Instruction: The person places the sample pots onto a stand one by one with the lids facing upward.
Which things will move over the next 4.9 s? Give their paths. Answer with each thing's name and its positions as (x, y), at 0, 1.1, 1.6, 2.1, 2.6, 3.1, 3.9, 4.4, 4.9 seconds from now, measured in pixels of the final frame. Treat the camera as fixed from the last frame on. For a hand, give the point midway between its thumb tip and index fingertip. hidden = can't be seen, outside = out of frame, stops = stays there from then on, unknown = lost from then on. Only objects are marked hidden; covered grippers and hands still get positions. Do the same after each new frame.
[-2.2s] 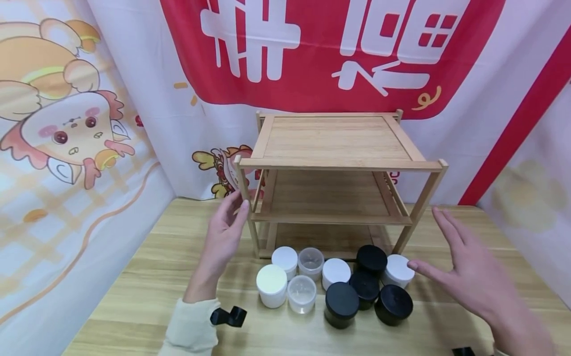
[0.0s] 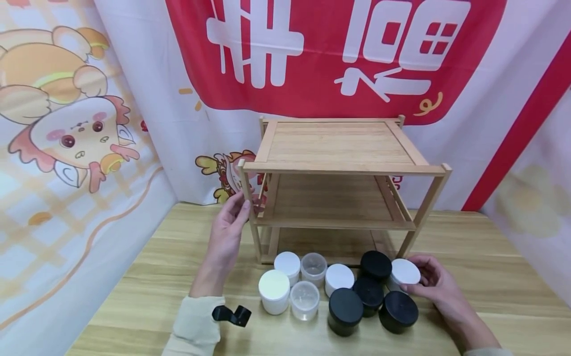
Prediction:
white sample pot: (403, 275) (402, 274) (403, 275) (404, 275) (429, 259) (409, 214) (345, 144) (317, 139) (295, 134)
right hand: (400, 271) (399, 270) (399, 270) (400, 269) (428, 253) (407, 204) (342, 133) (315, 132) (293, 126)

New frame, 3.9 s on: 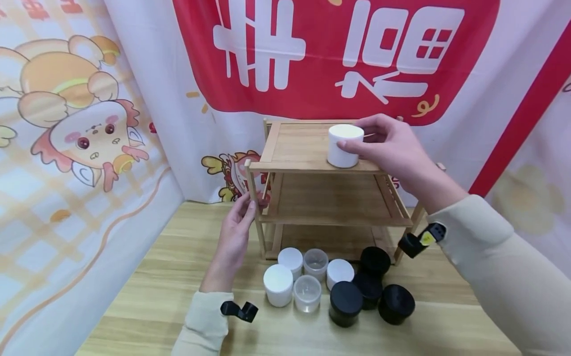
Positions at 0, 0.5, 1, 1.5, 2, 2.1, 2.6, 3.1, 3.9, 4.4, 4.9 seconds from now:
white sample pot: (344, 145) (319, 141) (298, 136) (288, 129) (287, 127) stops
right hand: (342, 134) (316, 134) (295, 128) (286, 121) (284, 117) (284, 117) (284, 119) (286, 118) (301, 123) (335, 129) (381, 174)

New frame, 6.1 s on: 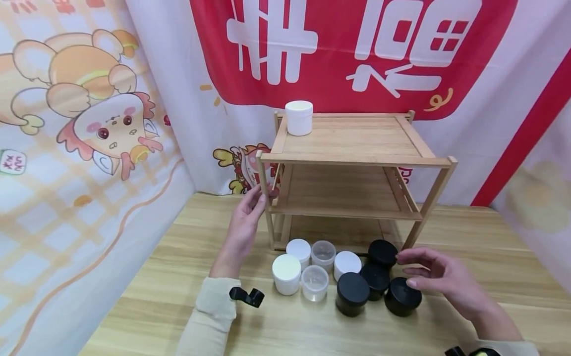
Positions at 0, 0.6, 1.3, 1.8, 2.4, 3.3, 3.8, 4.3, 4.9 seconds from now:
black sample pot: (402, 297) (403, 297) (403, 296) (402, 296) (409, 281) (420, 244) (414, 242) (404, 218) (391, 196)
right hand: (398, 266) (398, 284) (399, 291) (398, 290) (407, 275) (421, 239) (414, 236) (404, 211) (392, 186)

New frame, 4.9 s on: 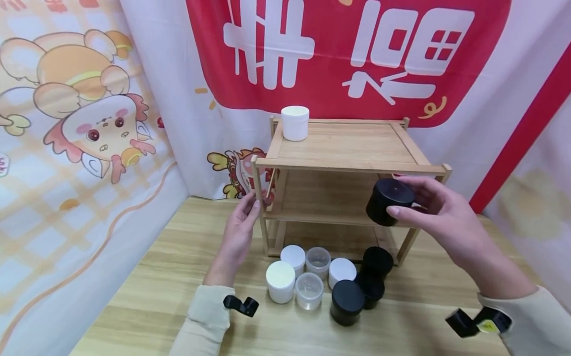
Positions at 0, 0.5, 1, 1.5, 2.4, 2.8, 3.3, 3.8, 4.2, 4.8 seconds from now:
black sample pot: (389, 202) (379, 185) (359, 158) (330, 148) (305, 140) (299, 137) (295, 134) stops
right hand: (389, 192) (378, 176) (357, 147) (326, 137) (303, 130) (300, 129) (296, 128) (295, 124) (296, 124) (298, 121)

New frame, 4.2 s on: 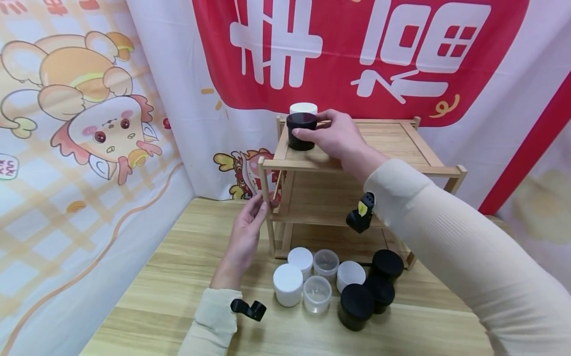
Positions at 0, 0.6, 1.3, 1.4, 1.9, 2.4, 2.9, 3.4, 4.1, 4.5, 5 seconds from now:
right hand: (303, 124) (306, 121) (346, 121) (355, 124) (389, 161) (395, 208) (392, 235) (386, 250) (384, 257) (383, 261) (382, 262)

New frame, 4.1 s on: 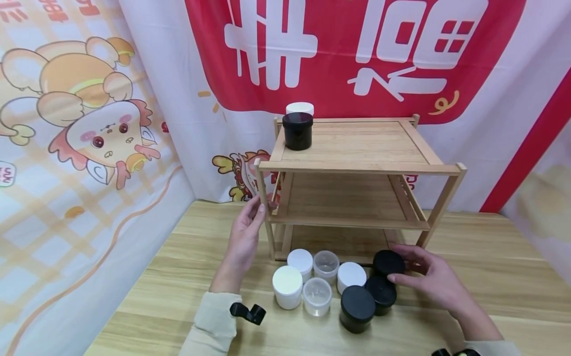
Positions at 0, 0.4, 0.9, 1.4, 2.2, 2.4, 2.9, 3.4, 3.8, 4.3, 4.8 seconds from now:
black sample pot: (387, 266) (387, 266) (386, 267) (389, 262) (393, 259) (395, 258) (397, 257) (399, 253) (400, 250) (388, 237) (372, 214)
right hand: (385, 258) (384, 262) (383, 263) (385, 259) (391, 252) (392, 251) (396, 250) (397, 245) (396, 240) (387, 225) (371, 200)

